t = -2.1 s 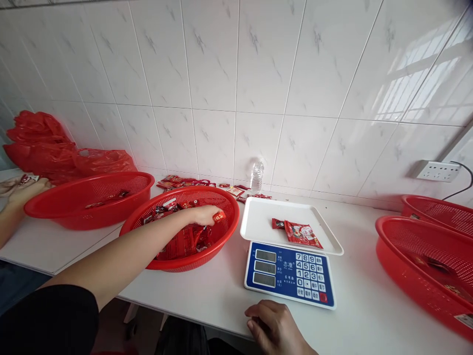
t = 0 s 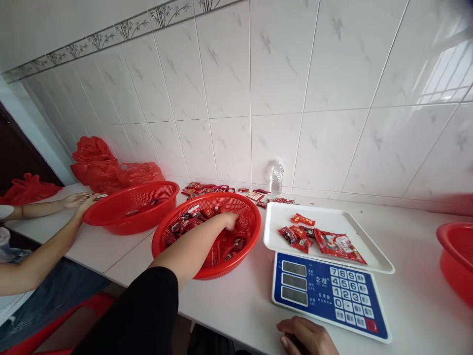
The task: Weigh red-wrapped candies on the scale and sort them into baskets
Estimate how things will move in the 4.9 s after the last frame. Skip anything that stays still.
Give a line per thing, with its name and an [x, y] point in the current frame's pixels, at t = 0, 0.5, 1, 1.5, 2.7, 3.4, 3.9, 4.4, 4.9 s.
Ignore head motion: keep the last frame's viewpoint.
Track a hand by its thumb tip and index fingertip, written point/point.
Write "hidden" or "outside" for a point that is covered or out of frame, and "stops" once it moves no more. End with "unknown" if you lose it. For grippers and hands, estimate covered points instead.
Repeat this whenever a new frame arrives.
handful of red-wrapped candies: [297, 238] [297, 238] [297, 238] [297, 238] [297, 238] [297, 235] [306, 233] [297, 232] [296, 233]
orange-red wrapped candy: [303, 220] [303, 220] [303, 220] [303, 220] [303, 220] [303, 220] [303, 220] [299, 214] [286, 213]
left hand: [236, 236]/[239, 220] [232, 222]/[238, 215] [250, 199]/[256, 194] [287, 223]/[294, 219] [260, 208]/[262, 197] [264, 213]/[267, 205] [266, 215]/[268, 207] [267, 217]/[269, 210] [267, 218]/[268, 216]

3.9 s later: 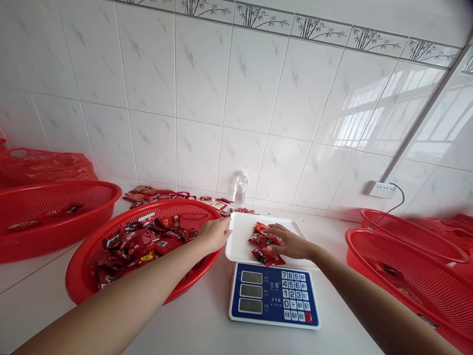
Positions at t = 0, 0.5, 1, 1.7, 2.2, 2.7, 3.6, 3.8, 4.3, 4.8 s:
handful of red-wrapped candies: [266, 247] [258, 246] [257, 247] [260, 239] [252, 234] [227, 213] [236, 222] [237, 224] [243, 226] [257, 227]
orange-red wrapped candy: [261, 228] [260, 228] [249, 227] [275, 210] hidden hidden hidden hidden hidden hidden
left hand: [230, 230]/[232, 222] [231, 232]/[233, 224] [231, 233]/[232, 231] [255, 224]/[252, 216] [255, 201]/[261, 213] [227, 193]/[231, 205] [237, 202]/[241, 214] [240, 203]/[243, 215] [244, 207]/[246, 220] [255, 206]/[263, 214]
right hand: [267, 249]/[262, 233] [265, 235]/[261, 224] [257, 242]/[252, 234] [274, 205]/[275, 211] [254, 200]/[247, 197] [243, 252]/[243, 224] [245, 235]/[247, 229] [247, 235]/[247, 231] [263, 207]/[260, 214] [264, 207]/[254, 212]

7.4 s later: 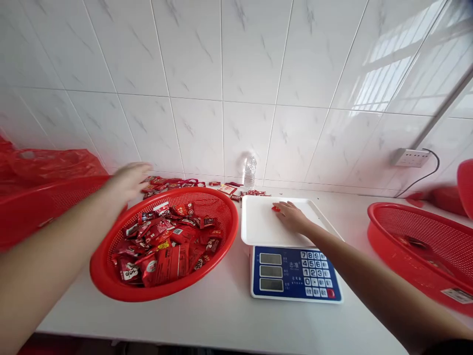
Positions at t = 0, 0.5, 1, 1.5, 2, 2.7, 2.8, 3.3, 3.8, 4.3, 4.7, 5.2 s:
small red and blue candy: [276, 208] [290, 225] [289, 225] [306, 218] [288, 281] [294, 275] [295, 274] [296, 276] [294, 275] [293, 274] stops
red and black wrapped candy: hidden hidden [215, 200] [281, 234] stops
dark red patterned candy packet: hidden hidden hidden hidden hidden [257, 211] [265, 222] [261, 227] stops
small orange square candy: hidden hidden hidden hidden hidden [255, 196] [263, 197] [281, 210] stops
bunch of red candy packets: hidden hidden hidden hidden hidden hidden hidden hidden hidden hidden [218, 229] [259, 203]
right hand: [277, 213]/[273, 206] [289, 223]/[284, 222] [286, 221]/[282, 219] [298, 218]/[297, 219] [279, 278]/[280, 273] [285, 273]/[286, 267] [286, 271]/[286, 266] [287, 274]/[287, 268] [285, 271]/[285, 264] stops

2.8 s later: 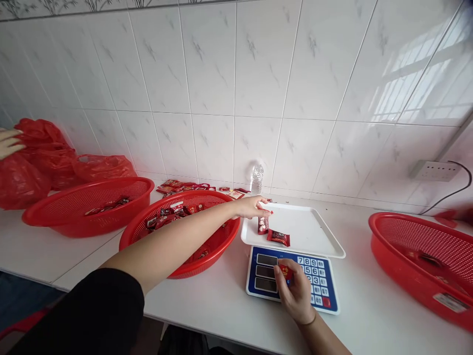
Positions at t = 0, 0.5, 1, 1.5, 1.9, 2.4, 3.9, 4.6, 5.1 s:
small orange square candy: [265, 201] [282, 215] stops
bunch of red candy packets: hidden hidden hidden hidden [222, 227] [257, 205] [274, 225] stops
red packet with QR code: hidden hidden hidden hidden hidden hidden hidden [234, 193] [262, 219]
left hand: [271, 215]/[268, 205] [220, 231]/[219, 220] [220, 236]/[224, 232] [222, 234]/[224, 229] [223, 238]/[225, 229] [262, 217]/[259, 205] [217, 230]/[218, 225] [235, 192]/[233, 188] [263, 230]/[268, 219]

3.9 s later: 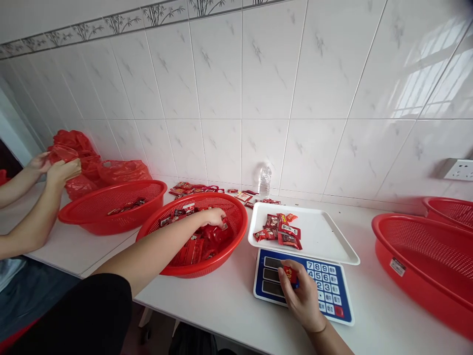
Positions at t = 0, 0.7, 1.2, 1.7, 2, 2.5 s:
small red and blue candy: [290, 275] [289, 273] [290, 271] [300, 265] hidden hidden
red packet with QR code: hidden [242, 195] [270, 221] [265, 218] stops
left hand: [225, 230]/[226, 226] [242, 194]/[240, 189] [271, 231]/[275, 221] [254, 239]/[259, 222] [250, 283]/[260, 273] [254, 287]/[259, 287]
right hand: [283, 273]/[282, 266] [282, 271]/[281, 265] [282, 269]/[281, 263] [292, 265]/[298, 248] [296, 237]/[291, 224] [355, 192]/[403, 162]

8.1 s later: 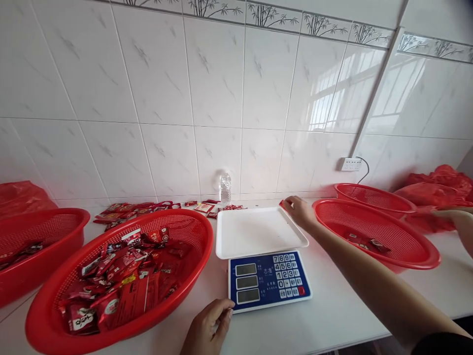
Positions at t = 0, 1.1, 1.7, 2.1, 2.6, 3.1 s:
red candy packet with white logo: hidden hidden hidden hidden [190, 248] [245, 242]
left hand: [232, 313]/[236, 311] [172, 251]/[172, 242] [167, 267]/[168, 255] [193, 254]/[191, 243] [190, 256]/[194, 249] [211, 227]/[209, 218]
right hand: [286, 203]/[285, 207] [238, 335]/[225, 337] [240, 321]/[231, 321] [240, 320]/[232, 319] stops

